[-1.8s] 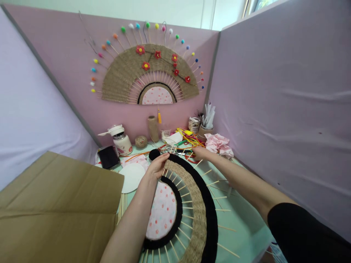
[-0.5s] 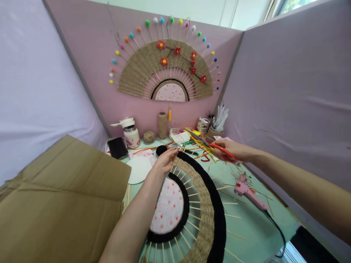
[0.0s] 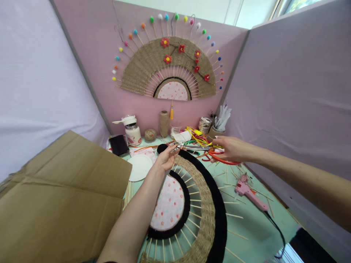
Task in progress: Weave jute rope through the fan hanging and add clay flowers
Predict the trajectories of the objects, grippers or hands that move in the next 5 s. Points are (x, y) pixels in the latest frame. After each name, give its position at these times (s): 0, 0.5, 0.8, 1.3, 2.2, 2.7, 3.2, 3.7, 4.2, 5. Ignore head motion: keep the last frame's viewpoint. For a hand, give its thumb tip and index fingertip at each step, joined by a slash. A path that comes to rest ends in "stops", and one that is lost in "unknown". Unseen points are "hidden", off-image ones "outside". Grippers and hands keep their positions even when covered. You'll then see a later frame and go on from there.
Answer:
woven jute fan with black trim: (188, 202) (189, 202) (189, 202) (189, 202) (186, 205) (182, 206) (179, 209) (180, 210) (180, 206) outside
red-handled scissors: (207, 152) (202, 148) (202, 148) (200, 141) (198, 160) stops
left hand: (177, 146)/(176, 145) (177, 145)/(175, 143) (177, 144)/(178, 142) (176, 144)/(179, 142) (177, 150)/(175, 147) (174, 151)/(172, 149) (168, 152)/(166, 150) (163, 153)/(161, 150) (155, 148)/(157, 149) (129, 231)/(124, 239)
right hand: (210, 158)/(213, 149) (206, 150)/(210, 147) (205, 150)/(211, 147) (203, 144)/(210, 143) (213, 167)/(212, 166) (224, 217)/(223, 201) outside/(208, 251) outside outside/(155, 237) outside

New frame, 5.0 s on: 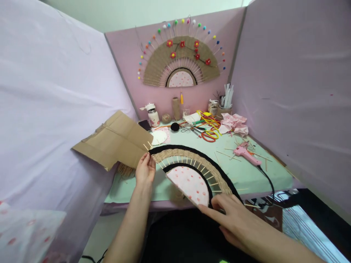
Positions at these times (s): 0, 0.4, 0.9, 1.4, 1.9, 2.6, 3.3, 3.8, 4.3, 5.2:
woven jute fan with black trim: (191, 169) (191, 165) (195, 166) (193, 165) (196, 167) (199, 166) (198, 165) (195, 166) stops
pink hot glue gun: (246, 154) (246, 154) (246, 154) (246, 154) (246, 154) (246, 154) (247, 153) (247, 148) (248, 141) (217, 150)
left hand: (149, 155)/(146, 154) (149, 156)/(147, 155) (158, 159)/(156, 158) (157, 162)/(160, 161) (156, 162)/(159, 161) (157, 157)/(160, 154) (157, 159)/(159, 157) (156, 162)/(157, 159) stops
right hand: (229, 221)/(198, 207) (225, 207)/(197, 197) unknown

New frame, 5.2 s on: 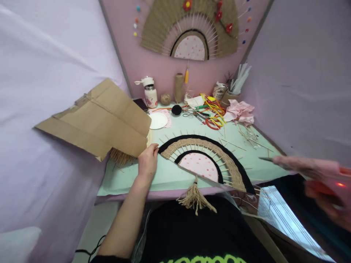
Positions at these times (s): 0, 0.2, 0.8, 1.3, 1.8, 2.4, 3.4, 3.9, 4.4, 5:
pink hot glue gun: (244, 139) (237, 141) (173, 145) (171, 148) (169, 148) (169, 147) (173, 146) (211, 138) (260, 140) (262, 145)

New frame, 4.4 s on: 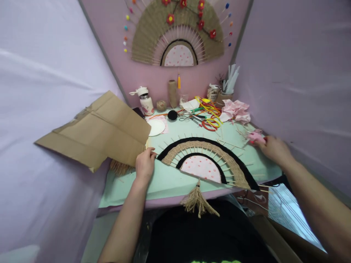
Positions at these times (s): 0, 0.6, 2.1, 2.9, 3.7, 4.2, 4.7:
woven jute fan with black trim: (202, 156) (203, 157) (204, 156) (199, 101) (213, 111) stops
left hand: (154, 154)/(155, 149) (155, 154)/(156, 149) (168, 161)/(167, 160) (161, 118)/(166, 111) (158, 125)/(160, 124) (158, 125)/(157, 127) (158, 125)/(157, 128)
right hand: (254, 140)/(260, 142) (169, 166)/(166, 162) (175, 163)/(177, 161) (207, 133)/(207, 127) (209, 127)/(209, 125) stops

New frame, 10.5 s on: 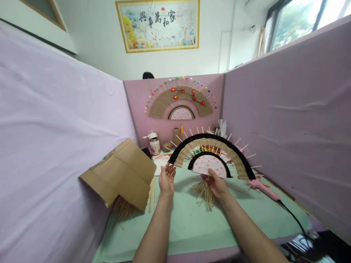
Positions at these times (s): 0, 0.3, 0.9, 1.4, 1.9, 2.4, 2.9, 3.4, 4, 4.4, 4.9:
woven jute fan with black trim: (210, 154) (208, 155) (207, 156) (207, 155) (205, 156) (207, 156) (207, 155) (196, 146) (189, 147) (193, 160) (196, 184)
left hand: (163, 166)/(168, 164) (165, 167)/(164, 167) (167, 168)/(165, 170) (169, 167)/(167, 168) (171, 168)/(167, 170) (167, 166)/(167, 167) (165, 165)/(167, 166) (187, 161)/(187, 158) (179, 162)/(182, 160) (187, 172)/(189, 173) (189, 195)/(190, 197)
right hand: (208, 169)/(210, 167) (207, 170)/(209, 167) (206, 171)/(208, 167) (206, 171)/(208, 166) (205, 172)/(206, 165) (205, 171)/(206, 165) (206, 171)/(206, 165) (195, 160)/(195, 156) (204, 171)/(196, 166) (219, 194)/(212, 194) (228, 162)/(223, 163)

